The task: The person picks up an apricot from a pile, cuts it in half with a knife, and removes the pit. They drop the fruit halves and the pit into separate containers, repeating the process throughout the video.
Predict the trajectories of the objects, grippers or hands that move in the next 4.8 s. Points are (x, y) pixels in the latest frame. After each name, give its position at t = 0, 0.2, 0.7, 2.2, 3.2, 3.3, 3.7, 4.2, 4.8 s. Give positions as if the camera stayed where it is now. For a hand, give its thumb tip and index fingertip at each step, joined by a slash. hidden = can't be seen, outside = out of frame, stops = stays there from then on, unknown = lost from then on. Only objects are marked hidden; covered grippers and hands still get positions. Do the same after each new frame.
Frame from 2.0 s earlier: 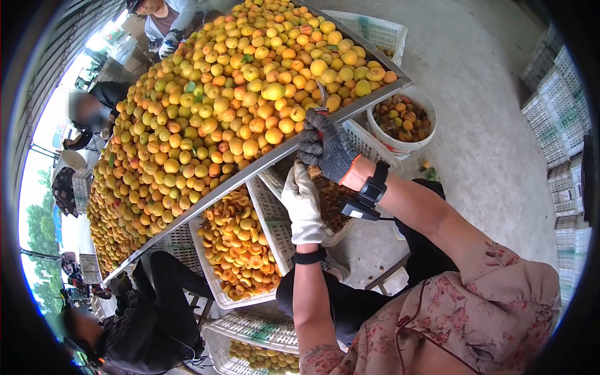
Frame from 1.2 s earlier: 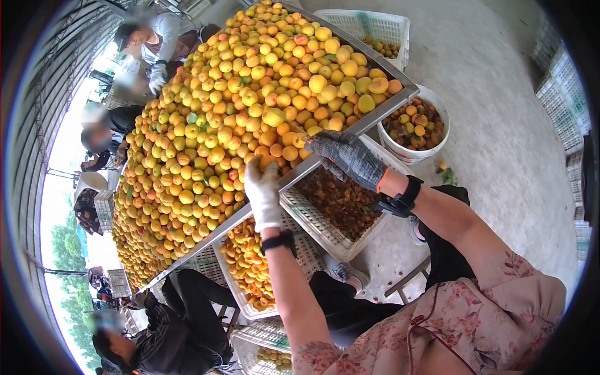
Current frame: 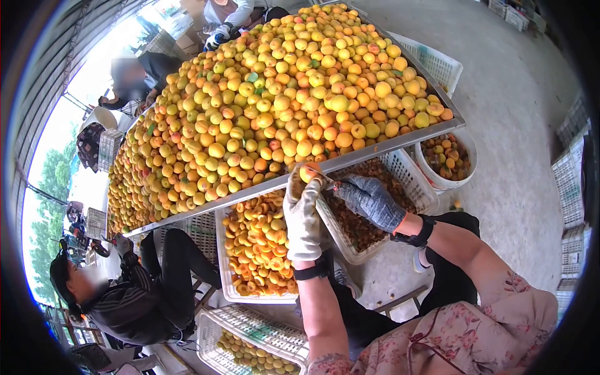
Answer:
red-handled curved knife: (331, 184) (329, 185) (332, 183) (353, 149) (388, 117) (385, 120) (385, 124) (348, 165) (378, 139)
red-blushed apricot: (309, 172) (311, 176) (316, 178) (341, 188) (359, 189) (359, 190) (367, 187) (352, 194) hidden
left hand: (307, 178)/(305, 166) (300, 179)/(309, 166) (296, 179)/(310, 169) (322, 182)/(346, 185) (343, 180)/(359, 188) (342, 179)/(357, 190) (354, 178)/(362, 182) (353, 198)/(351, 188) (308, 147)/(294, 137)
right hand: (339, 191)/(337, 189) (337, 193)/(335, 189) (338, 192)/(336, 188) (355, 156)/(351, 156) (379, 127)/(373, 132) (381, 125)/(373, 136) (387, 125)/(375, 140) (345, 177)/(343, 176) (383, 143)/(375, 147)

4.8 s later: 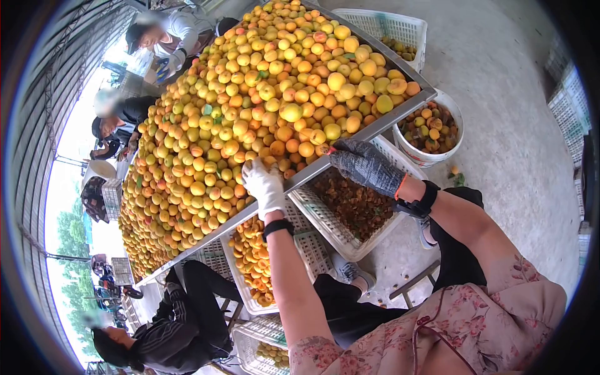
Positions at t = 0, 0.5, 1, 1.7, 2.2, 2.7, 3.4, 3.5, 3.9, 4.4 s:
red-handled curved knife: (328, 150) (309, 205) (298, 210) (298, 207) (297, 206) (300, 203) (307, 177) (309, 177) (301, 186) (319, 134)
yellow-orange apricot: (255, 166) (278, 202) (278, 205) (282, 205) (283, 205) (283, 198) hidden hidden hidden (299, 217)
left hand: (273, 166)/(258, 160) (272, 211)/(269, 192) (272, 213)/(270, 199) (271, 209)/(285, 200) (274, 211)/(286, 197) (265, 209)/(282, 194) (301, 198)/(297, 190) (303, 198)/(296, 190) (289, 200)/(298, 183) (272, 212)/(305, 201)
right hand: (332, 154)/(328, 158) (321, 214)/(314, 201) (306, 215)/(305, 212) (304, 210)/(307, 208) (304, 210)/(304, 210) (302, 208)/(303, 204) (304, 184)/(304, 188) (302, 185)/(306, 189) (296, 198)/(308, 190) (321, 141)/(307, 152)

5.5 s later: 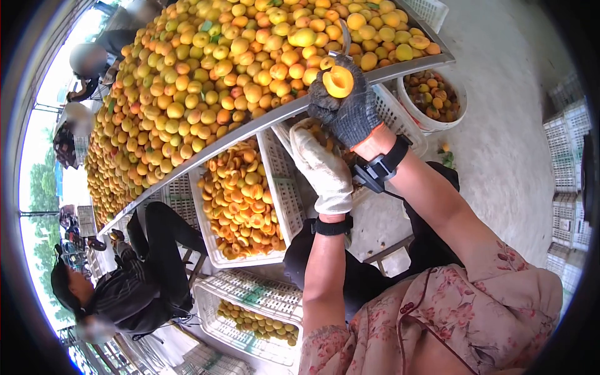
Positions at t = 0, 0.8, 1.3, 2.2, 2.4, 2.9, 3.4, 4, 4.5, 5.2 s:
red-handled curved knife: (343, 54) (319, 56) (300, 164) (295, 141) (294, 137) (297, 129) (307, 94) (356, 57) (380, 40) (297, 130)
yellow-orange apricot: (317, 134) (306, 144) (285, 145) (287, 138) (283, 140) (289, 143) (303, 151) hidden hidden hidden
yellow-orange apricot: hidden hidden hidden hidden hidden hidden hidden hidden (302, 68) (261, 125)
left hand: (297, 133)/(315, 129) (279, 130)/(312, 131) (282, 141)/(273, 128) (274, 139)/(279, 128) (269, 144)/(279, 129) (270, 139)/(291, 132) (292, 141)/(300, 132) (219, 141)/(198, 144) (311, 72)/(298, 63) (254, 138)/(251, 117)
right hand: (342, 57)/(329, 75) (320, 62)/(317, 74) (305, 171)/(308, 155) (297, 151)/(299, 145) (297, 151)/(294, 153) (296, 146)/(305, 125) (307, 104)/(308, 119) (354, 63)/(348, 69) (385, 47)/(377, 48) (309, 140)/(304, 124)

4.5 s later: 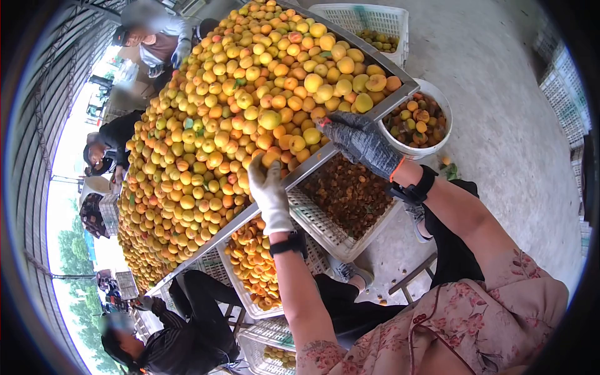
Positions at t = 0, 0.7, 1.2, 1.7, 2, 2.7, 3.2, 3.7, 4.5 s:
red-handled curved knife: (321, 122) (272, 227) (269, 231) (270, 233) (268, 231) (272, 227) (273, 193) (276, 203) (273, 193)
yellow-orange apricot: (270, 160) (246, 225) (247, 230) (247, 226) (249, 228) (253, 223) (283, 215) (282, 229) (283, 215)
left hand: (277, 163)/(266, 155) (243, 238)/(238, 219) (242, 238)/(244, 226) (238, 234)/(248, 217) (237, 234)/(247, 224) (242, 230)/(252, 225) (279, 219)/(273, 207) (269, 219)/(282, 216) (279, 221)/(277, 213)
right hand: (326, 129)/(321, 130) (282, 234)/(276, 220) (275, 238)/(273, 227) (274, 238)/(273, 228) (273, 237)/(274, 227) (278, 231)/(282, 221) (275, 200)/(275, 203) (273, 214)/(273, 205) (277, 199)/(275, 204)

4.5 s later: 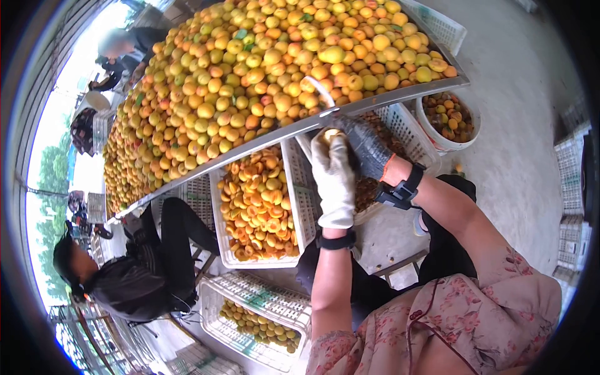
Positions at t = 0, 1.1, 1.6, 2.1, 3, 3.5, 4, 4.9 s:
red-handled curved knife: (331, 111) (371, 86) (365, 82) (325, 155) (348, 109) (349, 96) (331, 139) (329, 135)
yellow-orange apricot: (333, 137) (345, 152) (345, 158) (311, 160) hidden hidden hidden hidden
orange apricot: hidden hidden hidden hidden (293, 87) (307, 90) (301, 126) (307, 127)
left hand: (331, 139)/(325, 134) (327, 146)/(340, 136) (325, 145)/(335, 139) (299, 152)/(314, 141) (306, 92)/(290, 75) (306, 96)/(299, 81) (294, 135)/(293, 116) (296, 131)/(307, 118)
right hand: (333, 117)/(327, 124) (350, 100)/(342, 91) (349, 89)/(352, 98) (333, 156)/(325, 142) (353, 128)/(356, 114) (356, 106)/(352, 103) (342, 150)/(339, 135) (337, 139)/(332, 132)

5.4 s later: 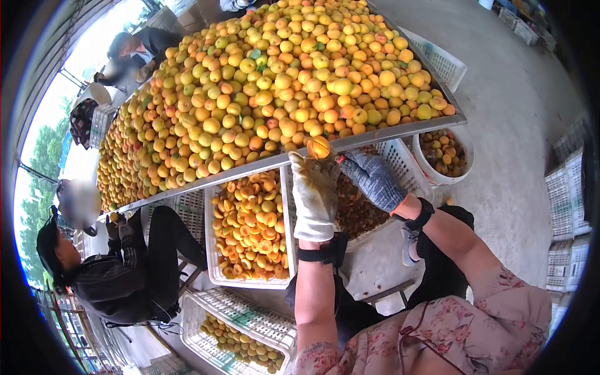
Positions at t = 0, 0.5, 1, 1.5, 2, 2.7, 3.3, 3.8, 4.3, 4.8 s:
red-handled curved knife: (337, 158) (336, 177) (355, 135) (311, 166) (296, 171) (259, 190) (393, 100) (378, 130) (353, 160) (343, 159)
orange apricot: (319, 148) (298, 154) (348, 160) (314, 189) (300, 195) hidden hidden hidden hidden hidden
orange apricot: hidden hidden hidden hidden hidden hidden (323, 124) (342, 111) (324, 145) (318, 146)
left hand: (291, 154)/(315, 142) (282, 157)/(304, 146) (349, 165)/(341, 150) (248, 193)/(254, 171) (227, 201)/(211, 195) (323, 216)/(314, 207) (335, 124)/(322, 114) (339, 123)/(333, 104) (317, 152)/(320, 138) (309, 151)/(315, 139)
right hand: (342, 166)/(342, 161) (344, 185)/(346, 176) (353, 146)/(348, 149) (315, 176)/(312, 180) (301, 183)/(296, 185) (265, 206)/(262, 199) (390, 110)/(384, 107) (387, 134)/(379, 132) (362, 172)/(360, 157) (351, 168)/(349, 159)

